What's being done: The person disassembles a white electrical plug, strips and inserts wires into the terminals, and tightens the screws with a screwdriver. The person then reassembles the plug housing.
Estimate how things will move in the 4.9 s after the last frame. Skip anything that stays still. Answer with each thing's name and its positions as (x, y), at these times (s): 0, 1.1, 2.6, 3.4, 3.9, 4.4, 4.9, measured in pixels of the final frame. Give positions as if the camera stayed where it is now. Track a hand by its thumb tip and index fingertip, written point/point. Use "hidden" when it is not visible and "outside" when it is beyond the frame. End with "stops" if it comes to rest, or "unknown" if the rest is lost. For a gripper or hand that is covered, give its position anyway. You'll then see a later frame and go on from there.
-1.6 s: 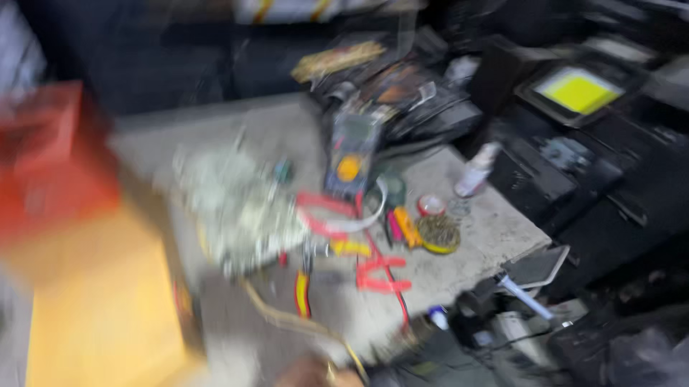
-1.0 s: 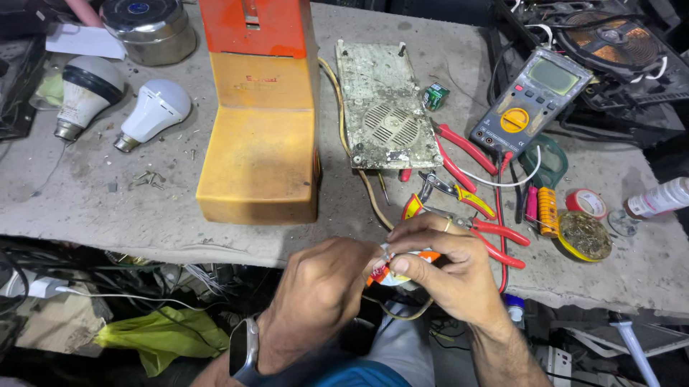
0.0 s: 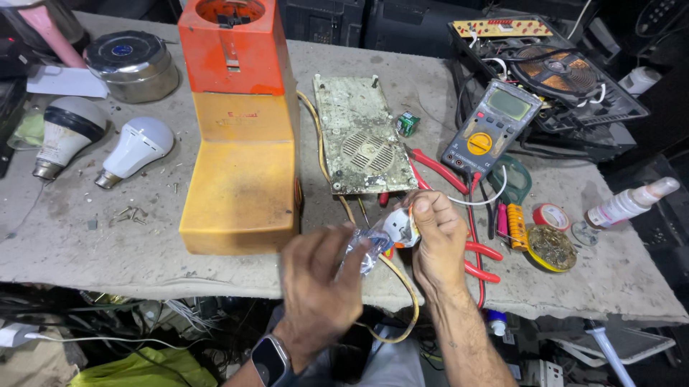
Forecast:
printed plastic plug wrapper: (379, 242) (392, 265) (363, 245) hidden hidden hidden hidden
white plug base with metal pins: (399, 228) (396, 265) (339, 272) (343, 239) (327, 237) (278, 237) (317, 229)
orange and yellow mixer body: (239, 129) (239, 129) (239, 129) (239, 129) (239, 129) (221, 132) (213, 146)
left hand: (360, 268)/(360, 245) (383, 286)/(368, 252) (361, 269)/(350, 247) (342, 245)/(348, 218) (333, 239)/(328, 206) (299, 242)/(275, 206) (329, 240)/(311, 209)
right hand: (421, 203)/(410, 207) (418, 248)/(413, 251) (378, 253)/(378, 230) unknown

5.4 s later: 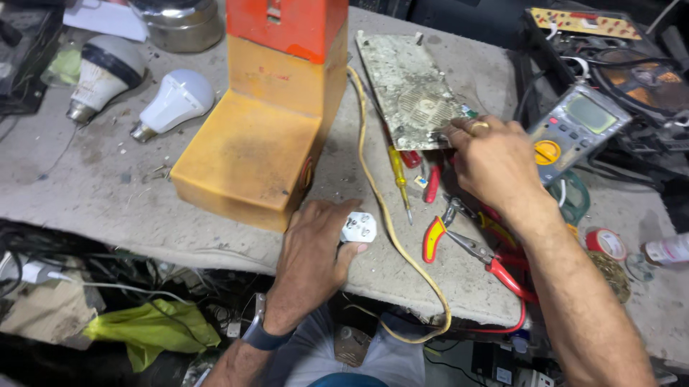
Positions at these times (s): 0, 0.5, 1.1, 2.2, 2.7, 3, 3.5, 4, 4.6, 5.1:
white plug base with metal pins: (358, 227) (363, 239) (365, 238) (364, 237) (365, 241) (353, 255) (365, 241) (366, 241) (364, 241) (363, 235)
yellow tester screwdriver: (399, 177) (391, 152) (428, 178) (367, 214) (350, 215) (364, 217) (386, 221) (395, 228) (404, 235) (422, 192)
dirty white vented base plate: (409, 91) (392, 89) stops
left hand: (363, 247)/(358, 203) (352, 253)/(362, 208) (354, 254)/(366, 215) (351, 256)/(361, 224) (355, 261)/(361, 226) (353, 261)/(360, 231) (361, 265)/(360, 232) (360, 266)/(363, 230) (364, 258)/(360, 224) (364, 258)/(359, 217)
right hand: (458, 150)/(444, 129) (391, 171)/(411, 155) (417, 211)/(443, 137) (387, 223)/(402, 197) (399, 191)/(396, 209) (371, 212)/(396, 236) (374, 228)/(385, 208) (407, 210)/(405, 257) (412, 242)/(424, 221) (419, 181)/(444, 174)

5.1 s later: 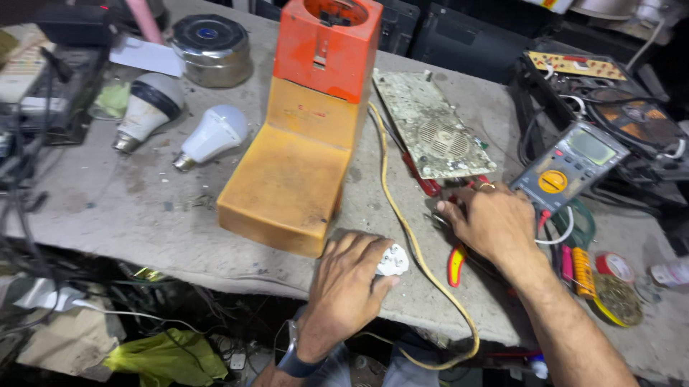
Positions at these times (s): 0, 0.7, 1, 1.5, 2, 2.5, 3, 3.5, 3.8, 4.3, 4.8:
large red-handled screwdriver: (421, 177) (586, 216) (536, 203) (534, 207) (523, 207) (459, 219) (441, 220) (491, 209) (471, 216) (462, 200) (463, 185)
left hand: (394, 282)/(389, 244) (395, 285)/(395, 249) (396, 288)/(397, 253) (398, 291)/(396, 256) (399, 290)/(393, 258) (396, 285)/(386, 256) (395, 287)/(393, 254) stops
right hand: (438, 209)/(460, 202) (625, 190)/(596, 174) (602, 201)/(579, 170) (614, 217)/(545, 199) (622, 210)/(508, 225) (532, 212)/(488, 195) (551, 153)/(509, 184) (598, 147)/(547, 211) (583, 243)/(503, 248) (560, 226)/(474, 226) (591, 170)/(475, 194)

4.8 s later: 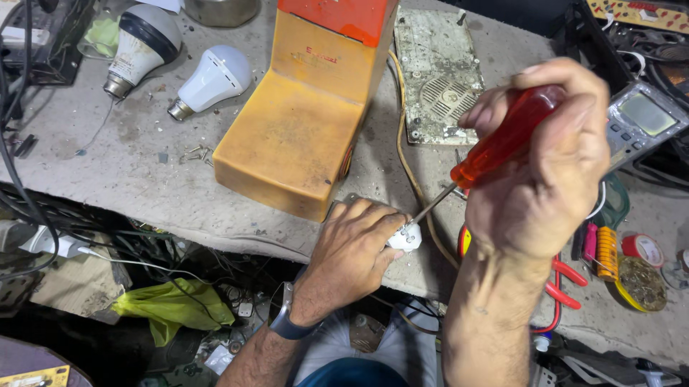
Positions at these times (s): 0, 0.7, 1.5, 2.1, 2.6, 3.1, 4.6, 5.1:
white plug base with metal pins: (405, 235) (405, 234) (403, 232) (403, 231) (403, 231) (403, 230) (409, 217) (432, 201)
white plug cover: hidden hidden hidden hidden hidden hidden (395, 232) (384, 209)
large red-handled screwdriver: (498, 147) (505, 158) (508, 160) (513, 159) (512, 139) (613, 135) (509, 160) (509, 160)
left hand: (400, 257)/(403, 222) (400, 256)/(403, 219) (408, 255)/(404, 215) (407, 254)/(402, 214) (407, 254)/(402, 212) (404, 254)/(402, 213) (398, 249)/(374, 179) (384, 229)/(369, 177)
right hand: (664, 136)/(509, 160) (417, 211)/(436, 191) (425, 213)/(439, 199) (432, 211)/(441, 185) (441, 211)/(442, 172) (492, 183)/(495, 161) (412, 238)/(408, 198) (459, 182)/(425, 186)

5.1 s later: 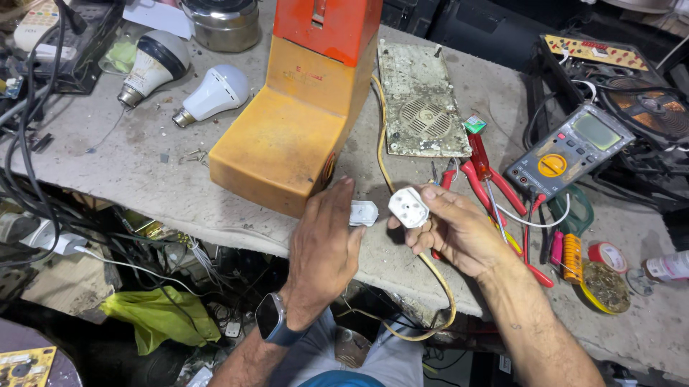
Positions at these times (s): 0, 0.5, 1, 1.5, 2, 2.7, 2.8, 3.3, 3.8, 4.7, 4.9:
white plug base with metal pins: (408, 207) (392, 230) (391, 224) stops
yellowish power cord: (433, 269) (433, 269) (449, 327) (478, 375) (433, 373) (348, 364) (341, 359) (465, 364) (460, 357) (407, 325) (397, 326)
left hand: (362, 230)/(347, 180) (397, 251)/(385, 213) (374, 303)/(360, 286) (289, 253)/(295, 256) (302, 312)/(313, 321) (272, 291)/(289, 298) (284, 301)/(301, 307) (313, 330)/(322, 320) (336, 313)/(335, 309) (382, 294)/(373, 283) (377, 287)/(368, 277)
right hand: (431, 189)/(402, 194) (408, 220)/(407, 237) (400, 371)/(422, 368) outside (433, 383)/(424, 354) (366, 373)/(366, 359) (356, 373)/(355, 347) (334, 324)/(333, 313) (360, 328)/(357, 322) (407, 302)/(408, 292) (399, 306)/(396, 287)

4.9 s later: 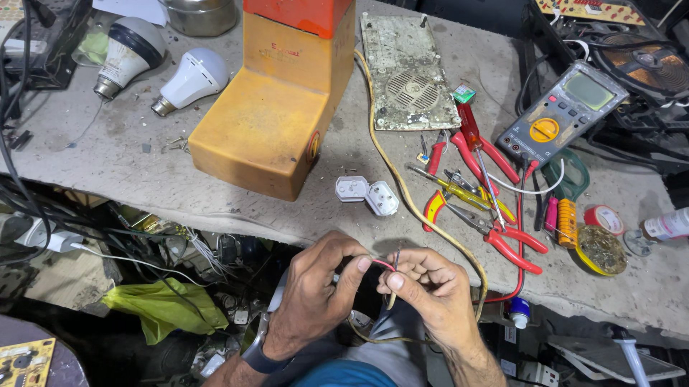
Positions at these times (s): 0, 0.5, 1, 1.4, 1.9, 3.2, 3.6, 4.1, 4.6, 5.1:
yellowish power cord: (392, 298) (395, 294) (412, 290) (416, 274) (417, 289) (408, 276) (408, 275) (407, 276) (393, 270) (412, 275)
left hand: (369, 261)/(360, 251) (367, 258)/(358, 249) (374, 262)/(377, 240) (364, 193)/(360, 190) (375, 210)/(374, 202) (374, 218)/(372, 205) (375, 216)/(373, 205) (375, 219)/(374, 207) (384, 226)/(380, 217) (378, 245)/(379, 221)
right hand: (395, 280)/(391, 262) (399, 274)/(395, 257) (401, 261)/(402, 253) (405, 222)/(405, 213) (400, 227)/(409, 226) (387, 225)/(395, 218) (389, 225)/(395, 217) (389, 228)/(396, 208) (403, 227)/(396, 218) (412, 237)/(405, 233)

